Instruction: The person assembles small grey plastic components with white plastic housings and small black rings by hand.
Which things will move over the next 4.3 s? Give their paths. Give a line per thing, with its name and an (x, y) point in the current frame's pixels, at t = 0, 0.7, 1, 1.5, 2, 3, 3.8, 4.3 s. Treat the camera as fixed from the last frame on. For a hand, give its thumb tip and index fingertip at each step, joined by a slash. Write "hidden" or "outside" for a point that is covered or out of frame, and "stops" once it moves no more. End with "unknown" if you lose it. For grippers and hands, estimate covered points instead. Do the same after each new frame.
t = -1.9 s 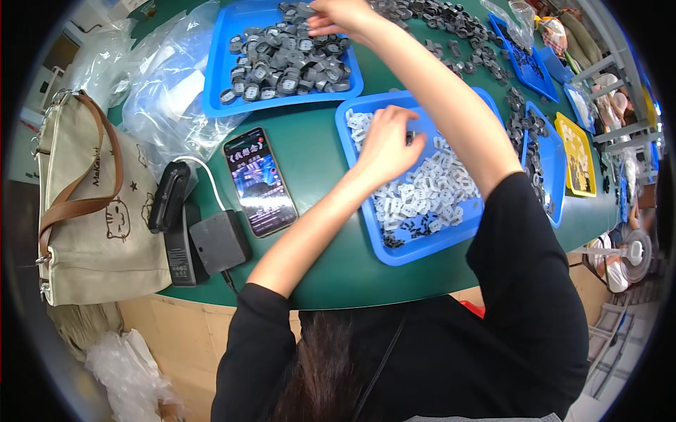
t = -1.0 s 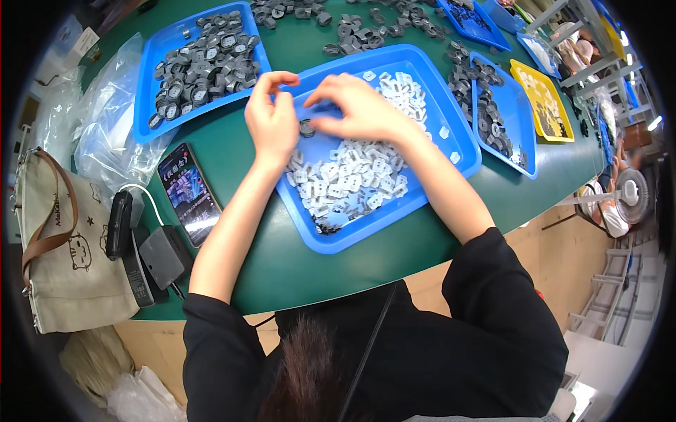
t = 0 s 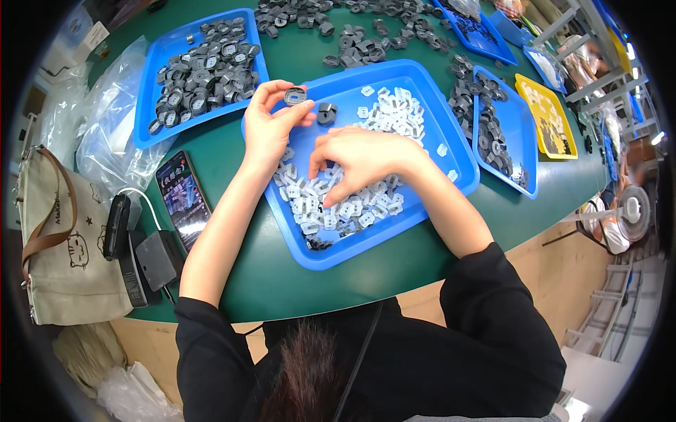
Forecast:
dark grey round plastic component: (295, 97) (320, 98) (313, 96) (312, 93) (317, 95) (323, 98) (309, 101) (307, 106)
small white plastic housing: hidden (323, 83) (316, 91) (316, 85) (328, 86) (321, 96) (309, 100) (307, 105)
left hand: (307, 104)/(293, 85) (321, 111)/(317, 88) (316, 107)/(311, 85) (313, 108)/(309, 84) (315, 109)/(313, 85) (311, 107)/(322, 88) (304, 101)/(313, 94) (302, 104)/(312, 98)
right hand: (331, 195)/(321, 173) (335, 84)/(329, 73) (331, 95)/(323, 86) (333, 93)/(323, 81) (338, 87)/(326, 79) (329, 94)/(325, 85) (324, 101)/(320, 91) (319, 106)/(320, 97)

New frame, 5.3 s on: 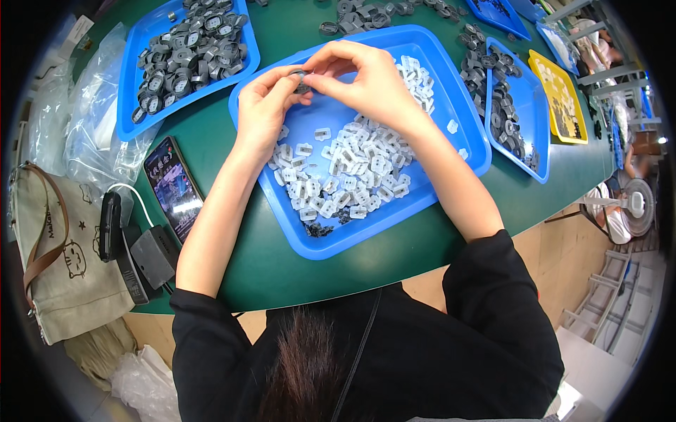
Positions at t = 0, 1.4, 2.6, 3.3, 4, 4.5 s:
dark grey round plastic component: (301, 82) (304, 84) (307, 85) (318, 83) (312, 72) (302, 67)
small white plastic housing: (301, 80) (306, 83) (307, 84) (310, 79) (313, 74) hidden
left hand: (297, 75)/(308, 70) (299, 76)/(311, 72) (305, 83)/(308, 70) (319, 96)/(321, 68) (307, 77)/(311, 51) (290, 70)/(306, 65)
right hand: (311, 81)/(313, 70) (319, 77)/(315, 71) (316, 84)/(315, 71) (323, 80)/(315, 62) (334, 76)/(321, 65) (322, 74)/(310, 51)

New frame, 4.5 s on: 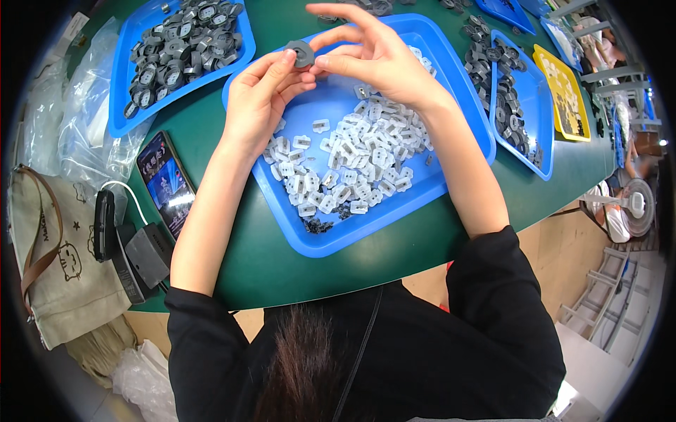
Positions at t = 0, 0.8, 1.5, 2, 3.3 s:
left hand: (287, 59)/(304, 53) (307, 70)/(303, 53) (307, 76)/(298, 56) (288, 62)/(292, 44) (273, 49)/(289, 49)
right hand: (321, 63)/(308, 38) (322, 46)/(309, 47) (326, 60)/(309, 36) (320, 59)/(311, 34) outside

